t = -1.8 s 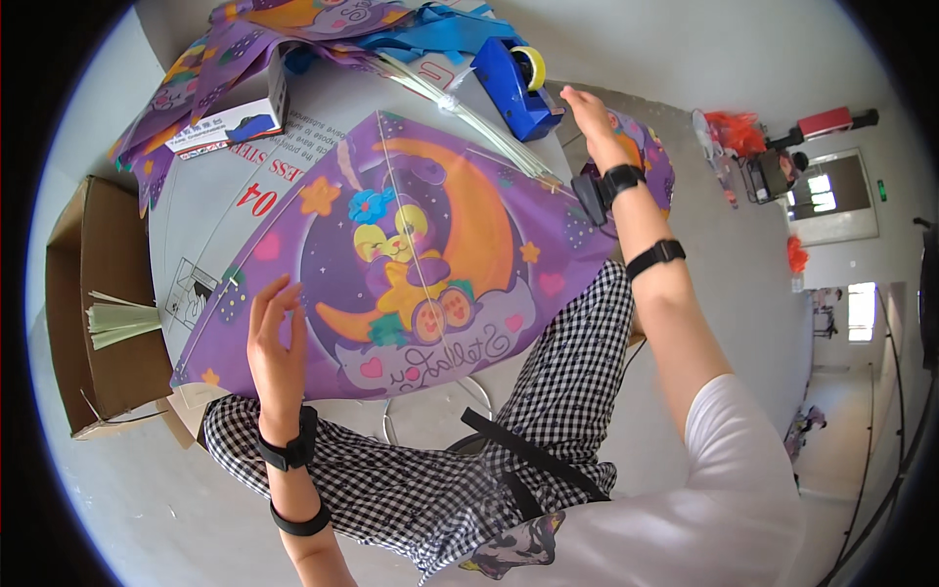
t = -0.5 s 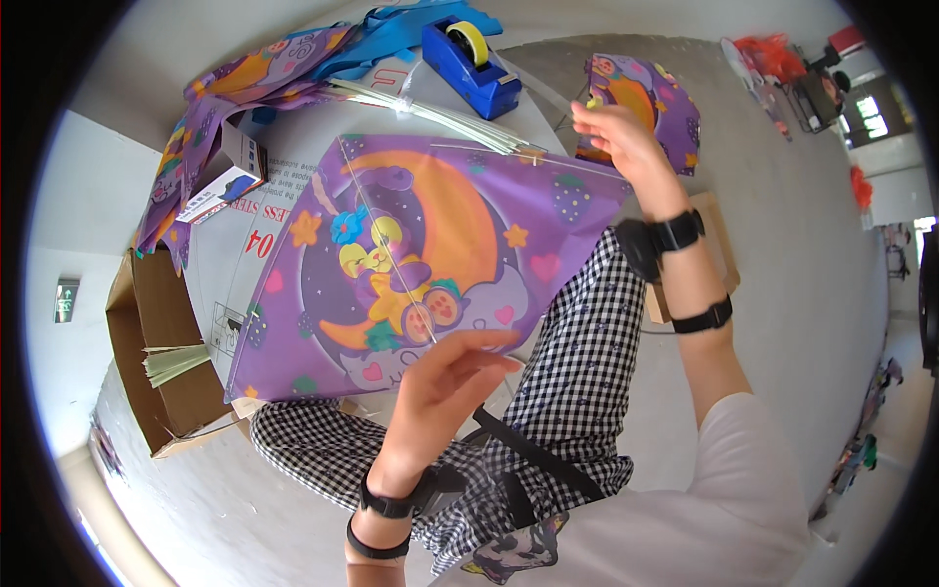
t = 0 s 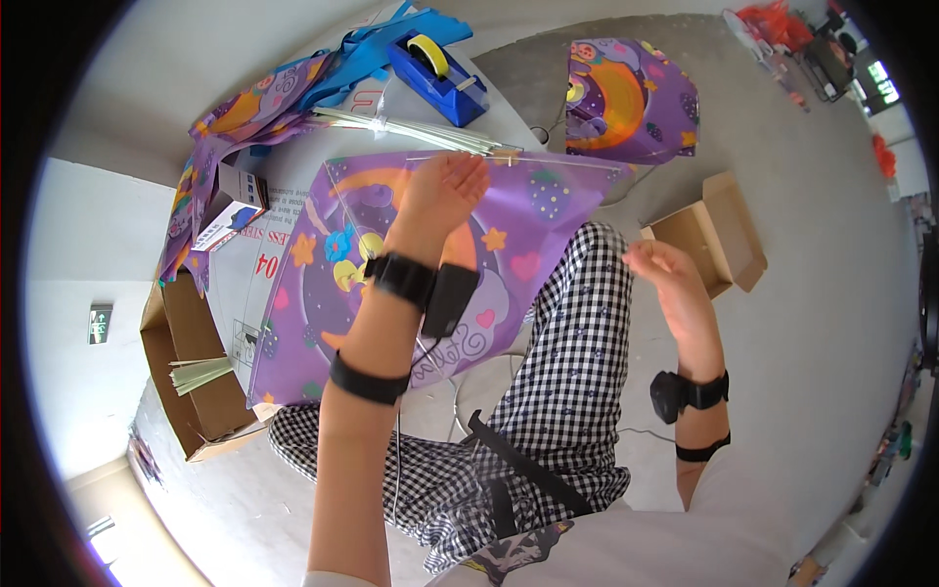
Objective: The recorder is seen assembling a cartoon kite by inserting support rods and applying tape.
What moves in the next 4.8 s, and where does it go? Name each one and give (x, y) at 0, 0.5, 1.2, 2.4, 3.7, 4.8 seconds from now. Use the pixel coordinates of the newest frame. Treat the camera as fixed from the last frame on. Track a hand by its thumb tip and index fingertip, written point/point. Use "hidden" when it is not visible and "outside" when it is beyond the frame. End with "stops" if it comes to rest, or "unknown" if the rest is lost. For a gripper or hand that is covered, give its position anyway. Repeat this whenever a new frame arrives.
long clear tape strip: (555, 183) (556, 185) (558, 182) (233, 365) (273, 328) (275, 327)
left hand: (455, 149)/(471, 151) (454, 79)/(480, 90) (477, 89)/(478, 98) (219, 443)/(218, 440) (248, 400)/(252, 400) (247, 399)/(252, 399)
right hand: (636, 251)/(629, 259) (635, 285)/(643, 296) (637, 286)/(645, 300) (285, 256)/(290, 249) (307, 217)/(307, 217) (308, 215)/(311, 213)

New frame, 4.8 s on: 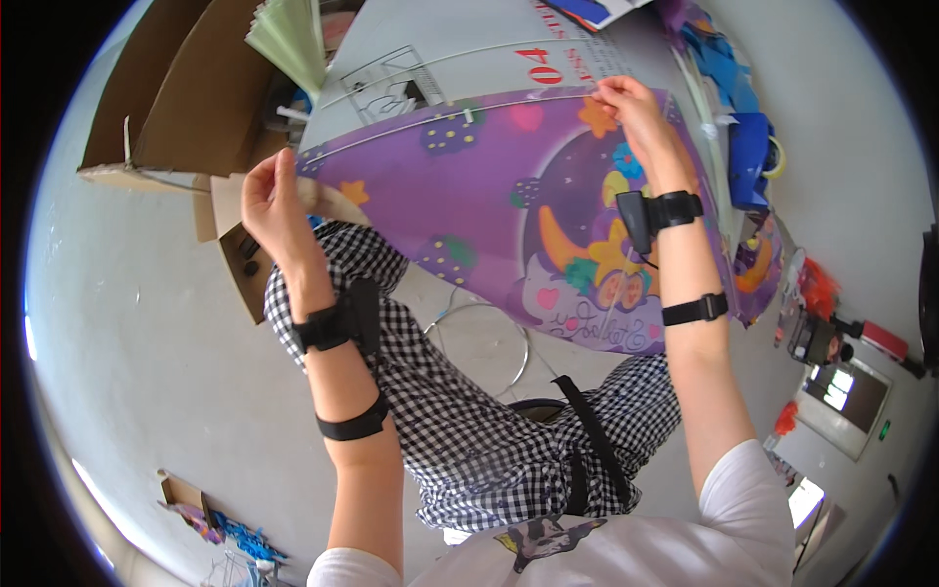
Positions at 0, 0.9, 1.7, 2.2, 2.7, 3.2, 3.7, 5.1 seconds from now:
left hand: (285, 153)/(286, 158) (292, 153)/(292, 161) (304, 158)/(297, 170) (306, 158)/(302, 170) (306, 159)/(300, 171) (304, 161)/(297, 173) (304, 158)/(289, 169) (322, 155)/(316, 148)
right hand: (601, 86)/(597, 83) (605, 85)/(602, 82) (596, 89)/(613, 81) (599, 90)/(615, 81) (596, 89)/(611, 81) (595, 90)/(608, 82) (594, 86)/(622, 79) (591, 81)/(604, 75)

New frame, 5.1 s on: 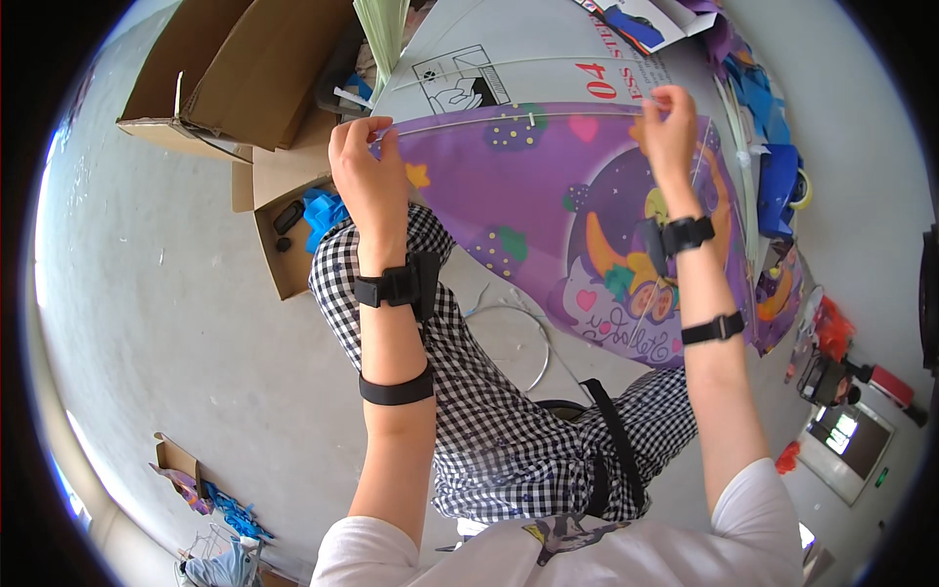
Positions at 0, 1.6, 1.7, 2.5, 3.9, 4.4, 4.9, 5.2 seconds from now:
left hand: (391, 132)/(386, 125) (377, 141)/(375, 138) (377, 141)/(374, 138) (424, 129)/(417, 102) (498, 135)/(470, 94) unknown
right hand: (644, 99)/(656, 94) (543, 117)/(544, 113) (544, 117)/(545, 113) (616, 127)/(615, 106) (796, 204)/(799, 201) (788, 207)/(782, 212) (784, 218)/(783, 225) (779, 222)/(778, 230)

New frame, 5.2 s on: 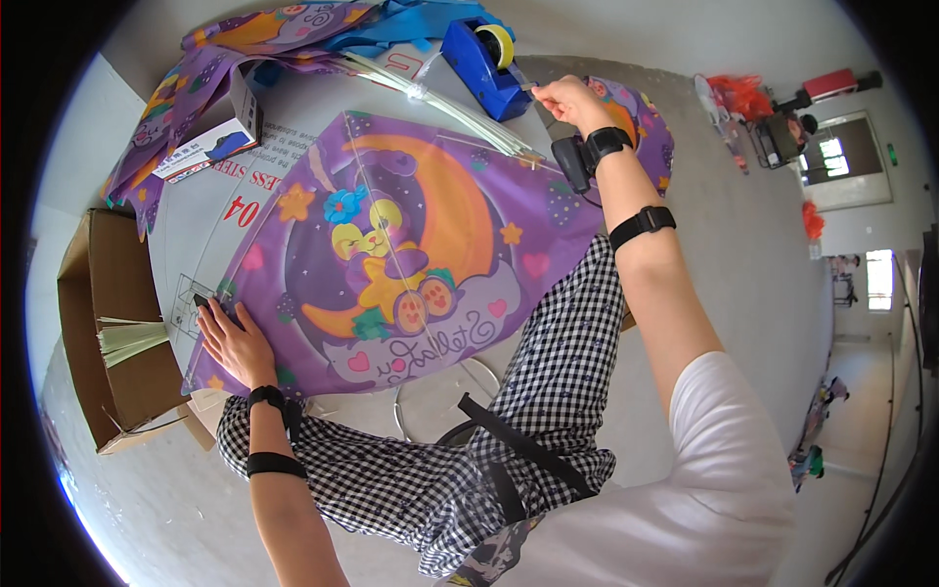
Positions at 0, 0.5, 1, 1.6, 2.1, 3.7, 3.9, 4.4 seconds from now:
short clear tape piece: (524, 79) (519, 82) (314, 227) (244, 264) (246, 264) hidden hidden hidden
right hand: (527, 88)/(534, 95) (523, 97)/(528, 98) (323, 227)/(323, 221) (253, 250)/(261, 227) (258, 242)/(266, 219) (549, 66)/(552, 67) (518, 72)/(519, 79) (526, 69)/(535, 74)

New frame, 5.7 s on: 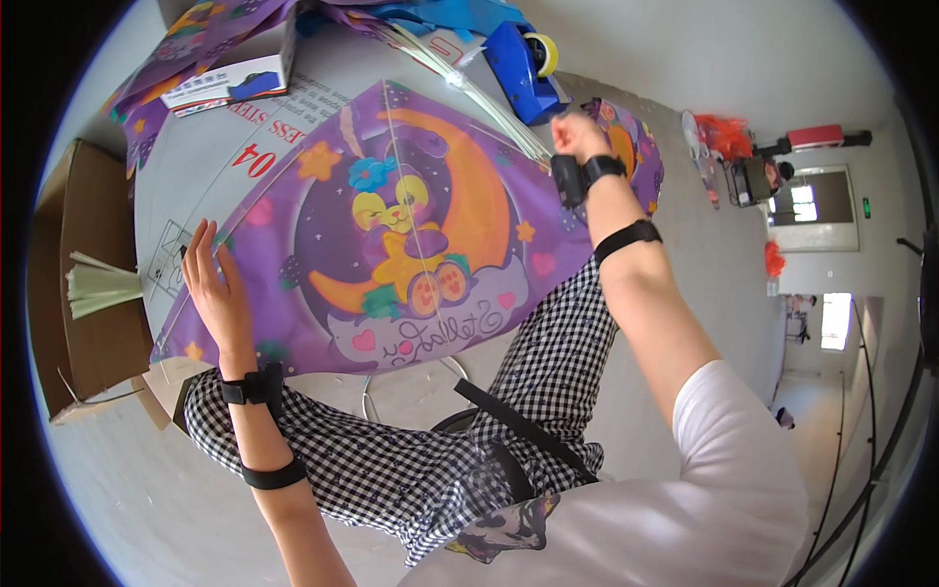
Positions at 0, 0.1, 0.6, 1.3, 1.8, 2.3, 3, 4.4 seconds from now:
short clear tape piece: (559, 117) (580, 130) (233, 246) (214, 259) (211, 261) (212, 258) (218, 252) hidden
left hand: (221, 247)/(212, 224) (237, 211)/(229, 187) (216, 269)/(205, 247) (203, 270)/(197, 258) (201, 269)/(195, 259) (205, 266)/(197, 261) (212, 249)/(194, 259) unknown
right hand: (550, 117)/(550, 119) (574, 129)/(572, 128) (252, 257)/(249, 228) (232, 249)/(248, 233) (237, 250)/(240, 250) (234, 243)/(231, 248) (230, 236)/(232, 239) (523, 357)/(525, 345)

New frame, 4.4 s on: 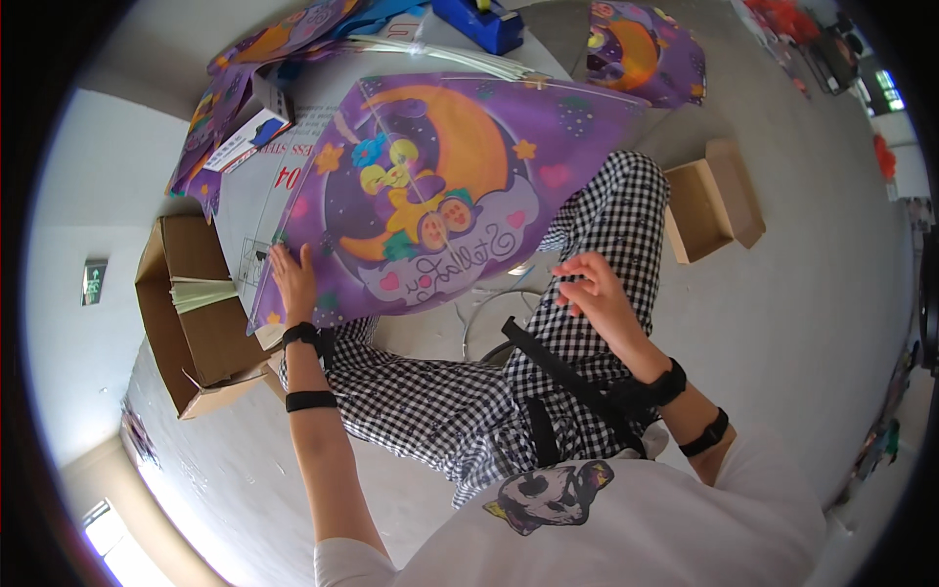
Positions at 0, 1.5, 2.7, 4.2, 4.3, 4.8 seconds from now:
purple cartoon kite: (408, 194) (408, 194) (408, 194) (292, 122) (312, 134) (280, 166)
right hand: (564, 285)/(568, 271) (513, 230)/(506, 205) (508, 254)/(499, 229) (239, 277)/(250, 281) (253, 281)/(262, 289) unknown

